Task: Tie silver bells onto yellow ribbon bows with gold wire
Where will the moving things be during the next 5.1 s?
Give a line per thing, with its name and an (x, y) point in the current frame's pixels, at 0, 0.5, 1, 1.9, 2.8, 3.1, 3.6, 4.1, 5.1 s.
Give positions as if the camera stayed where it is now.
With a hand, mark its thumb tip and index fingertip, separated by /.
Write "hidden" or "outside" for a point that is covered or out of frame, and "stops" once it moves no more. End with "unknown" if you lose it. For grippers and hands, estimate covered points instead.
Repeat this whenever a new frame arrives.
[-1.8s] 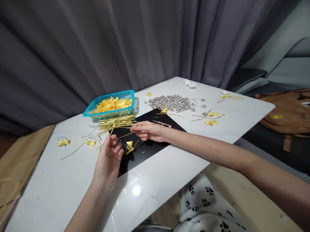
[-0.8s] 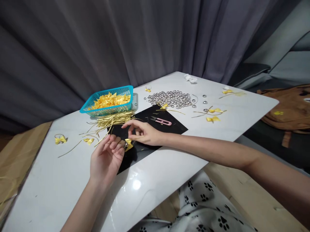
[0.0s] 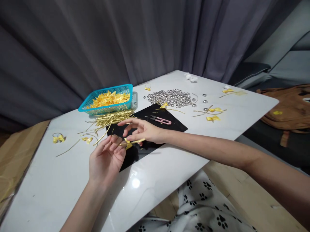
thin gold wire strand: (135, 141) (124, 132) (122, 131) (123, 137) (125, 139) stops
left hand: (113, 137)/(109, 141) (114, 137)/(110, 141) (120, 136)/(117, 142) (122, 139)/(121, 145) (126, 141)/(127, 149) (125, 138)/(130, 146) (125, 139)/(126, 147) (125, 139)/(127, 147) (125, 137)/(126, 141)
right hand: (126, 139)/(118, 128) (126, 139)/(126, 139) (123, 131)/(125, 137) (124, 135)/(128, 139) (124, 139)/(130, 141) (125, 139)/(130, 141) (126, 135)/(129, 140) (128, 138)/(129, 140) (127, 136)/(129, 137)

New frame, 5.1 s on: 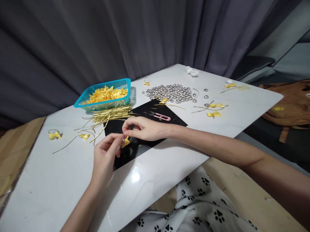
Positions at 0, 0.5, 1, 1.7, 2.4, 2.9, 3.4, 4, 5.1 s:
yellow ribbon bow with silver bell: (125, 142) (124, 137) (119, 131) (102, 128) (86, 131) (104, 128) (119, 136) (121, 137) (121, 139)
thin gold wire strand: (124, 135) (135, 132) (132, 128) (124, 131) (135, 112) (121, 123) (127, 141) (128, 141) (126, 144)
left hand: (122, 134)/(123, 138) (129, 141)/(126, 139) (120, 132)/(119, 132) (104, 129)/(103, 130) (89, 135)/(86, 137) (106, 129)/(103, 131) (120, 134)/(119, 135) (122, 135)/(123, 136) (127, 136)/(123, 139)
right hand: (124, 133)/(126, 134) (128, 113)/(131, 115) (128, 116)/(131, 118) (143, 127)/(146, 127) (153, 106)/(154, 107) (130, 120)/(131, 121) (121, 133)/(123, 133) (123, 132)/(125, 134) (126, 134)/(127, 135)

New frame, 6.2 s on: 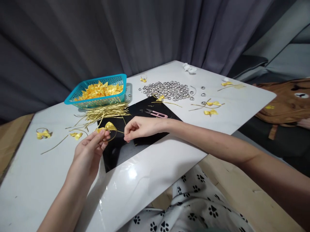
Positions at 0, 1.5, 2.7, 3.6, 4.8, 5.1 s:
yellow ribbon bow with silver bell: (107, 128) (108, 128) (88, 123) (125, 149) (107, 130) (108, 129)
thin gold wire strand: (119, 132) (111, 150) (120, 120) (131, 126) (122, 159) (119, 164)
left hand: (109, 130)/(107, 132) (110, 129)/(108, 133) (87, 124)/(89, 124) (123, 145)/(125, 147) (108, 130)/(107, 134) (107, 131)/(108, 132)
right hand: (124, 141)/(128, 142) (121, 174)/(128, 182) (147, 117)/(146, 116) (138, 107)/(139, 110) (171, 231)/(153, 213) (139, 229)/(144, 228)

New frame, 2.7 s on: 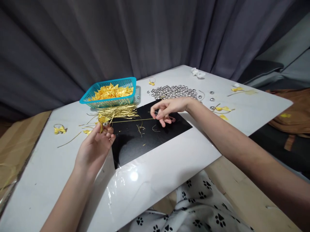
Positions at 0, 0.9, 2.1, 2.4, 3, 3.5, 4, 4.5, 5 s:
yellow ribbon bow with silver bell: (102, 121) (135, 148) (118, 129) (119, 128) (115, 126) (112, 125) (116, 126) (134, 136) (131, 134)
thin gold wire strand: (131, 121) (140, 127) (132, 157) (128, 161) (127, 147) (130, 142) (138, 143) (149, 142) (138, 146)
left hand: (102, 122)/(104, 122) (134, 144)/(135, 145) (119, 129)/(118, 133) (117, 130)/(119, 131) (114, 129)/(113, 131) (111, 126)/(115, 126) (115, 128)/(117, 127) (132, 134)/(134, 136) (131, 133)/(133, 136)
right hand: (156, 119)/(155, 118) (146, 109)/(148, 112) (178, 231)/(160, 212) (147, 224)/(152, 224) (134, 167)/(135, 173) (144, 147)/(144, 151) (154, 130)/(154, 133) (160, 112)/(160, 118) (137, 140)/(138, 144)

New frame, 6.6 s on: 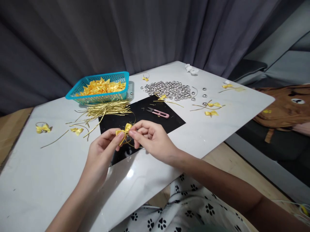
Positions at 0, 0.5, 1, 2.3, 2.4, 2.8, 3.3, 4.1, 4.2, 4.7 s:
thin gold wire strand: (130, 145) (135, 143) (133, 143) (135, 138) (135, 138) (136, 140) (136, 145) stops
left hand: (126, 132)/(125, 137) (130, 135)/(128, 140) (126, 132)/(126, 138) (133, 137)/(129, 138) (133, 137)/(129, 135) (132, 137)/(130, 140) (127, 133)/(125, 136) (129, 136)/(127, 136) stops
right hand: (128, 131)/(130, 134) (133, 132)/(134, 136) (133, 140)/(132, 144) (129, 132)/(133, 133) (130, 130)/(133, 133) (130, 132)/(131, 135) (137, 132)/(133, 134) (137, 130)/(136, 132) (136, 130)/(136, 132) (138, 127)/(136, 129)

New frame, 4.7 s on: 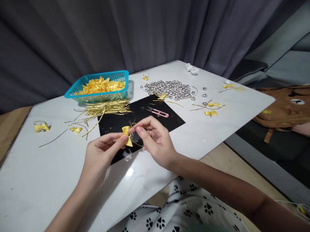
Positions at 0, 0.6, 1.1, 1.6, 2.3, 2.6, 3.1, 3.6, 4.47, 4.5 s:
left hand: (130, 137)/(127, 137) (129, 138)/(127, 140) (129, 137)/(127, 141) (127, 134)/(125, 139) (124, 132)/(123, 136) (123, 133)/(123, 136) (124, 133)/(123, 135) (130, 135)/(127, 137) stops
right hand: (137, 127)/(135, 129) (134, 135)/(126, 137) (132, 138)/(129, 139) (138, 122)/(127, 122) (135, 133)/(134, 137) (136, 132)/(134, 137) (134, 133)/(133, 138) (143, 125)/(132, 131) (129, 134)/(131, 134) (130, 134)/(131, 134)

